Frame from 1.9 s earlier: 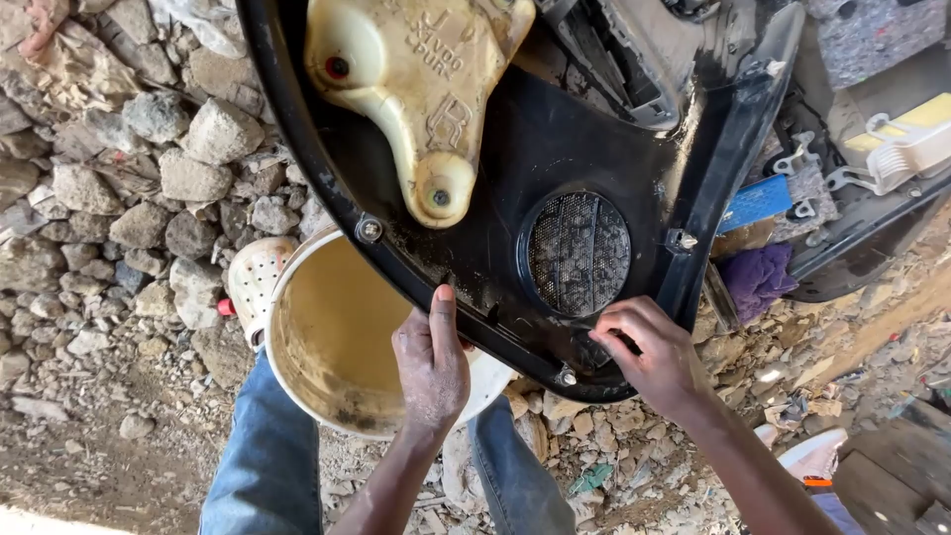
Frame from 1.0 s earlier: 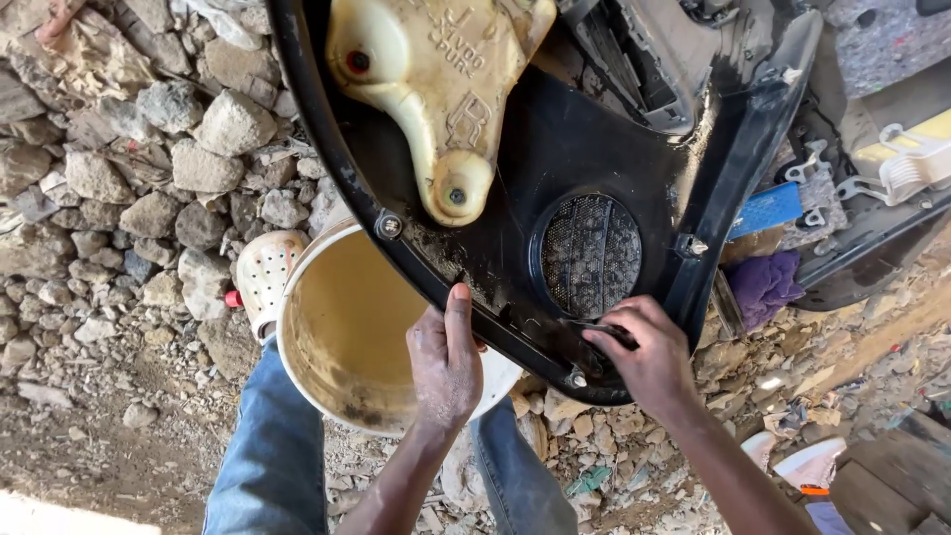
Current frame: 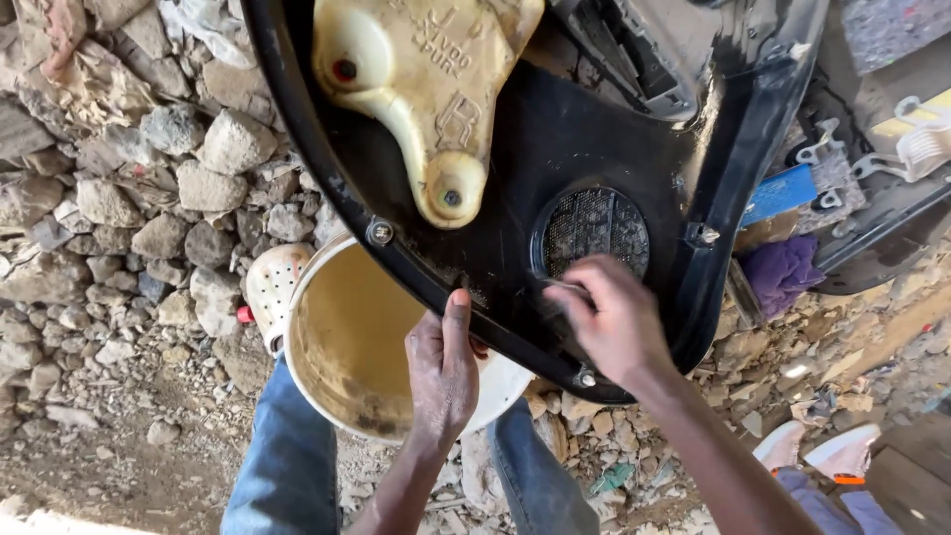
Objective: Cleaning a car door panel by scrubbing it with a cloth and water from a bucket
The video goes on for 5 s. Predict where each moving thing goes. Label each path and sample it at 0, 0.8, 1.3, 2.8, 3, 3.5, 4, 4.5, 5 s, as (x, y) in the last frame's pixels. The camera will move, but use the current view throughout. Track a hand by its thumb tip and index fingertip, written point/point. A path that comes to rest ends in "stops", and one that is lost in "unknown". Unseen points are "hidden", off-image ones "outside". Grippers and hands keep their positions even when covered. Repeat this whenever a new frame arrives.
small dark scrubbing cloth: (568, 288) (480, 391) (579, 330) hidden (534, 299) (564, 319) (614, 326) (637, 321) (599, 340)
left hand: (462, 294)/(488, 340) (409, 308)/(422, 317) (550, 364)/(538, 372) (547, 367)/(506, 402) (528, 357)/(492, 390) (521, 353)/(525, 383) (532, 357)/(510, 373) (519, 353)/(516, 374) (516, 357)/(523, 382)
right hand: (547, 292)/(565, 286) (498, 376)/(503, 362) (576, 340)/(562, 325) (527, 272)/(523, 270) (549, 314)/(541, 322) (575, 340)/(561, 327) (625, 348)/(620, 339) (643, 335)/(634, 336) (615, 350)/(597, 345)

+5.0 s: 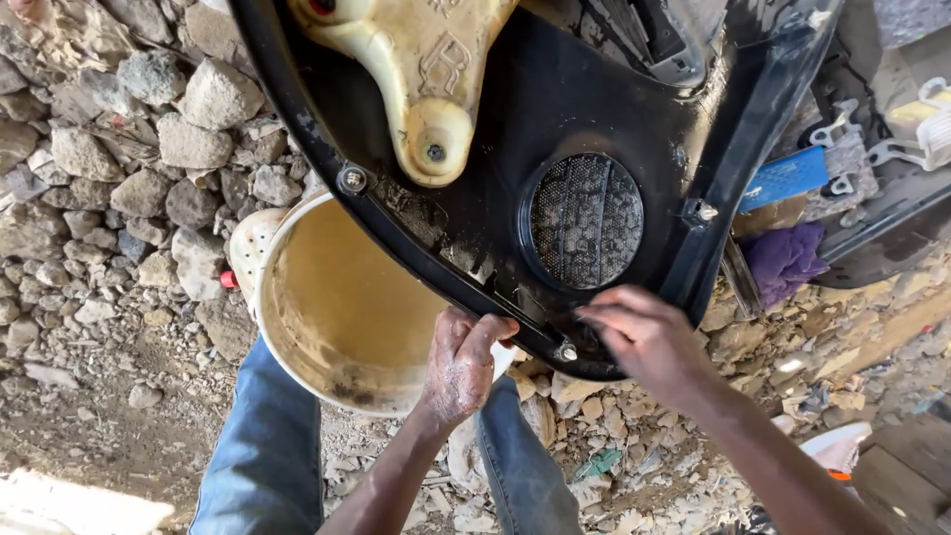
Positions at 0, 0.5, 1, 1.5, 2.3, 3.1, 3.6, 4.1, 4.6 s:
small dark scrubbing cloth: (590, 318) (615, 355) (593, 356) (643, 358) (592, 365) (628, 339) (599, 349) (589, 344) (602, 345)
left hand: (502, 331)/(508, 357) (498, 330)/(506, 348) (501, 305)/(469, 370) (500, 300)/(468, 368) (495, 302)/(453, 364) (499, 301)/(462, 367) stops
right hand: (606, 329)/(588, 323) (597, 363)/(583, 335) (612, 372)/(594, 351) (648, 385)/(642, 370) (588, 399)/(589, 386) (625, 358)/(619, 334) (591, 354)/(578, 333) (604, 354)/(584, 332) (588, 353)/(570, 339)

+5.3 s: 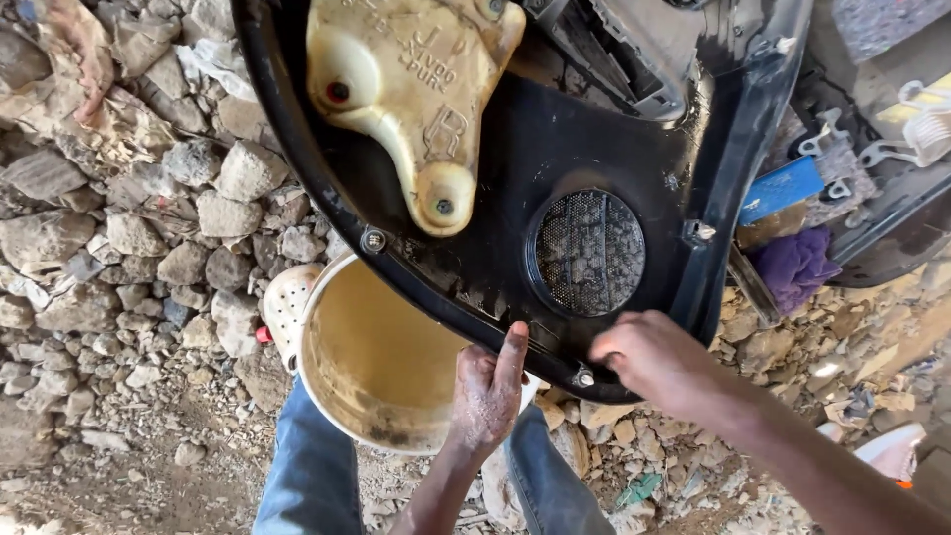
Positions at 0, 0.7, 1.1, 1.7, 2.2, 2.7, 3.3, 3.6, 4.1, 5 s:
small dark scrubbing cloth: hidden hidden (644, 360) (457, 354) (605, 382) (585, 402) (607, 353) (619, 327) (588, 326) (531, 298)
left hand: (522, 329)/(497, 394) (520, 325)/(498, 391) (520, 327)/(487, 392) (368, 385)/(411, 389) (541, 384)/(541, 380) (560, 361)/(566, 401) (549, 366)/(546, 363) (542, 356)/(542, 364) (497, 347)/(508, 360) (500, 337)/(506, 354)
right hand: (615, 362)/(593, 358) (611, 361)/(589, 360) (640, 369)/(631, 358) (459, 335)/(459, 342) (622, 412)/(622, 400) (615, 423)/(604, 396) (641, 378)/(642, 366) (629, 350)/(616, 344) (592, 406)/(570, 348) (530, 359)/(514, 312)

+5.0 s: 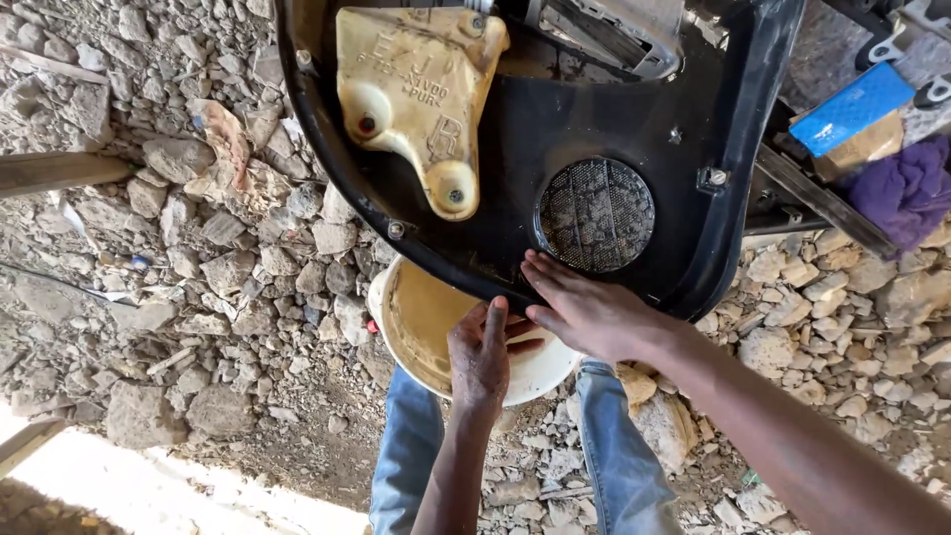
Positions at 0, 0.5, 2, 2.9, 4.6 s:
small dark scrubbing cloth: (530, 260) (542, 281) (675, 313) (669, 302) (672, 305)
left hand: (502, 293)/(516, 308) (506, 278)/(506, 294) (543, 276)/(532, 283) (542, 278)/(528, 281) (538, 429)/(546, 433)
right hand: (530, 307)/(523, 274) (536, 310)/(521, 310) (705, 327)/(692, 326) (700, 320)/(673, 322) unknown

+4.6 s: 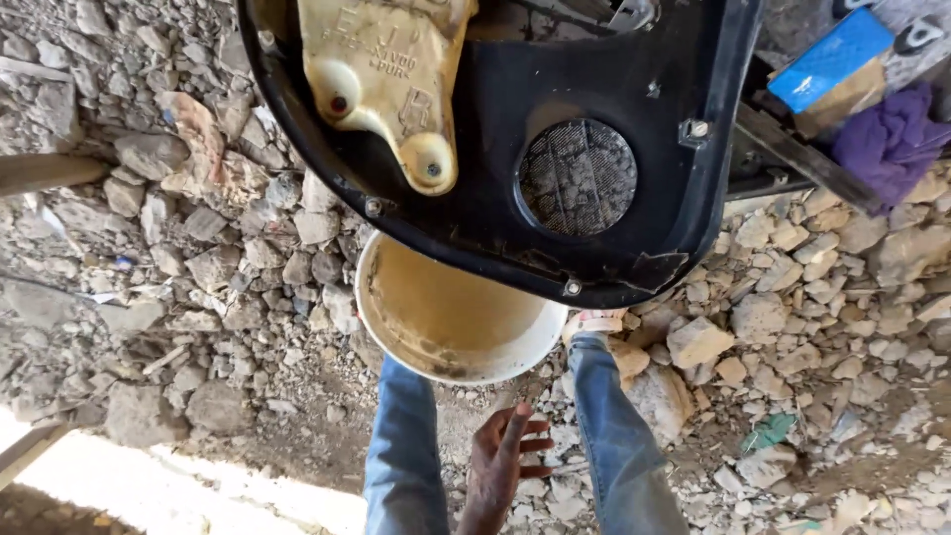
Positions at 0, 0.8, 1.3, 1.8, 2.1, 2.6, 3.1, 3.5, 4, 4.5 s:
small dark scrubbing cloth: (654, 270) (654, 270) (654, 270) (646, 281) (643, 172) (556, 97) (596, 55) (628, 22) outside (635, 138)
left hand: (525, 404)/(535, 409) (511, 399)/(526, 407) (498, 398)/(515, 408) (501, 373)/(519, 378) (506, 305)/(528, 310) (503, 267)/(512, 300) (490, 263)/(498, 296) (486, 261)/(503, 304) (487, 260)/(504, 314) (449, 264)/(483, 300)

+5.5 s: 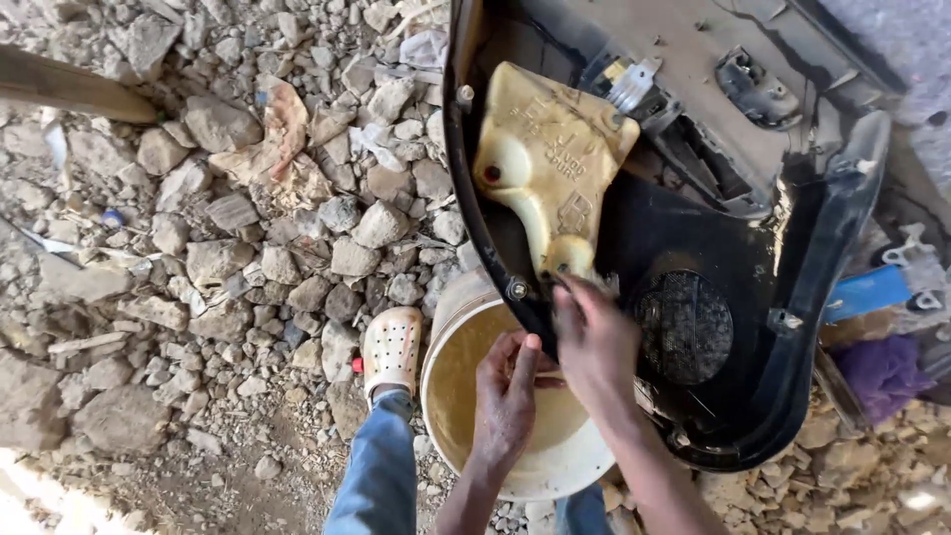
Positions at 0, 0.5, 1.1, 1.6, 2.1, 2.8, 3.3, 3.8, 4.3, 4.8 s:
small dark scrubbing cloth: (565, 282) (557, 315) (575, 300) (611, 360) (636, 344) (672, 289) (729, 274) (670, 276) (662, 265) hidden
left hand: (533, 339)/(552, 348) (529, 332)/(531, 308) (529, 333)/(537, 323) (590, 391)/(596, 383) (600, 372)/(570, 425) (603, 377)/(576, 432) (603, 372)/(580, 431) (605, 374)/(594, 431) (639, 411)/(617, 459) (550, 349)/(565, 353)
right hand: (563, 301)/(559, 303) (541, 330)/(536, 346) (557, 315)/(558, 325) (604, 379)/(601, 348) (632, 355)/(641, 339) (682, 306)/(680, 288) (682, 298)/(699, 281) (654, 311)/(651, 287) (673, 283)/(664, 277) (576, 351)/(567, 326)

